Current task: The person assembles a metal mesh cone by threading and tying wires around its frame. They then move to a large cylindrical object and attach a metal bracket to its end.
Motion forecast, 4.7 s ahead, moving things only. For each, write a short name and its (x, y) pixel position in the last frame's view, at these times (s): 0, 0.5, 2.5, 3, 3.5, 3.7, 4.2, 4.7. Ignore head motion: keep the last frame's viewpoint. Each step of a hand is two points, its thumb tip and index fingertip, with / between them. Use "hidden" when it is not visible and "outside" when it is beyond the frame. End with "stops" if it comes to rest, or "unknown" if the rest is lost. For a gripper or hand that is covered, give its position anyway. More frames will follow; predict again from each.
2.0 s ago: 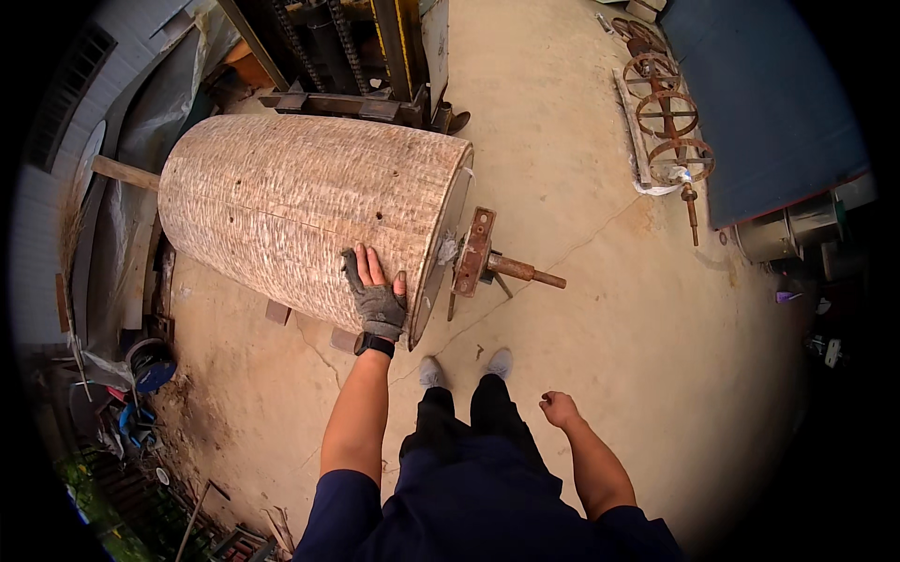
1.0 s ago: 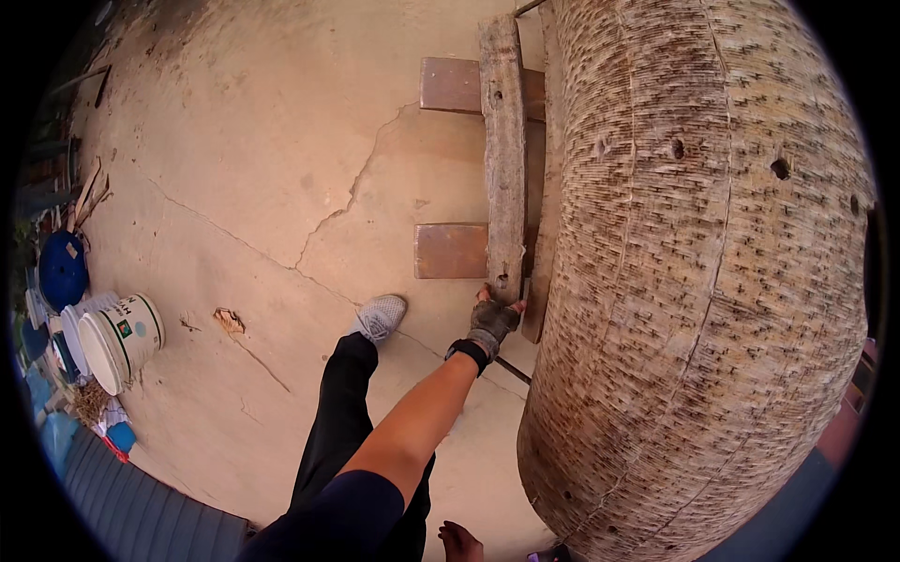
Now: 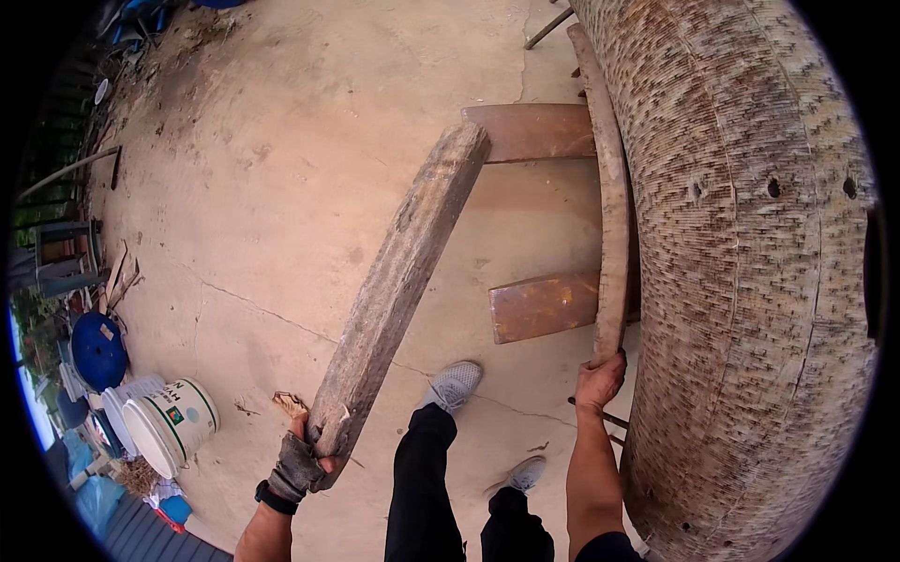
straight weathered wooden beam: (398, 288) (275, 357) (311, 349) stops
curved wooden slat: (613, 197) hidden (814, 134) stops
left hand: (344, 461)/(316, 414) (303, 455)/(288, 443) unknown
right hand: (591, 368)/(616, 358) (513, 556)/(552, 518) (828, 337)/(840, 327) (714, 509)/(715, 501) outside outside outside (648, 558)/(645, 557)

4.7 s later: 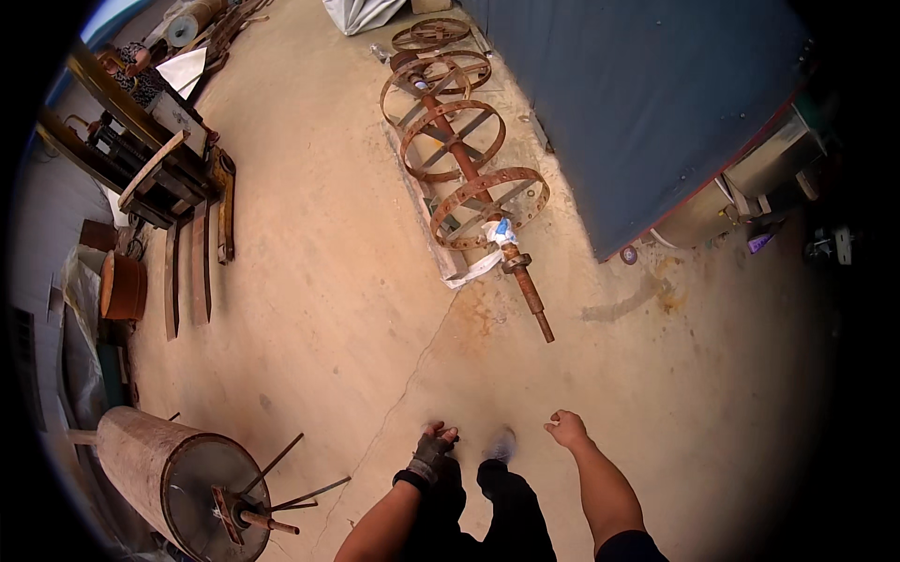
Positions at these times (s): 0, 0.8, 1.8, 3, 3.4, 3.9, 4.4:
rusty shaft with three spoked rings: (451, 139) (458, 142) (445, 139) (411, 94) (417, 90) (426, 96) (428, 96)
left hand: (455, 429)/(444, 424) (549, 302)/(544, 309) (556, 293)/(546, 305) (259, 223)/(255, 231) (295, 105)/(296, 108) (367, 103)/(377, 101) (383, 91)/(391, 90)
right hand: (545, 429)/(553, 422) (545, 353)/(548, 358) (565, 343)/(571, 341) (376, 99)/(391, 103) (395, 83)/(403, 98) (386, 85)/(389, 97) (412, 124)/(425, 140)

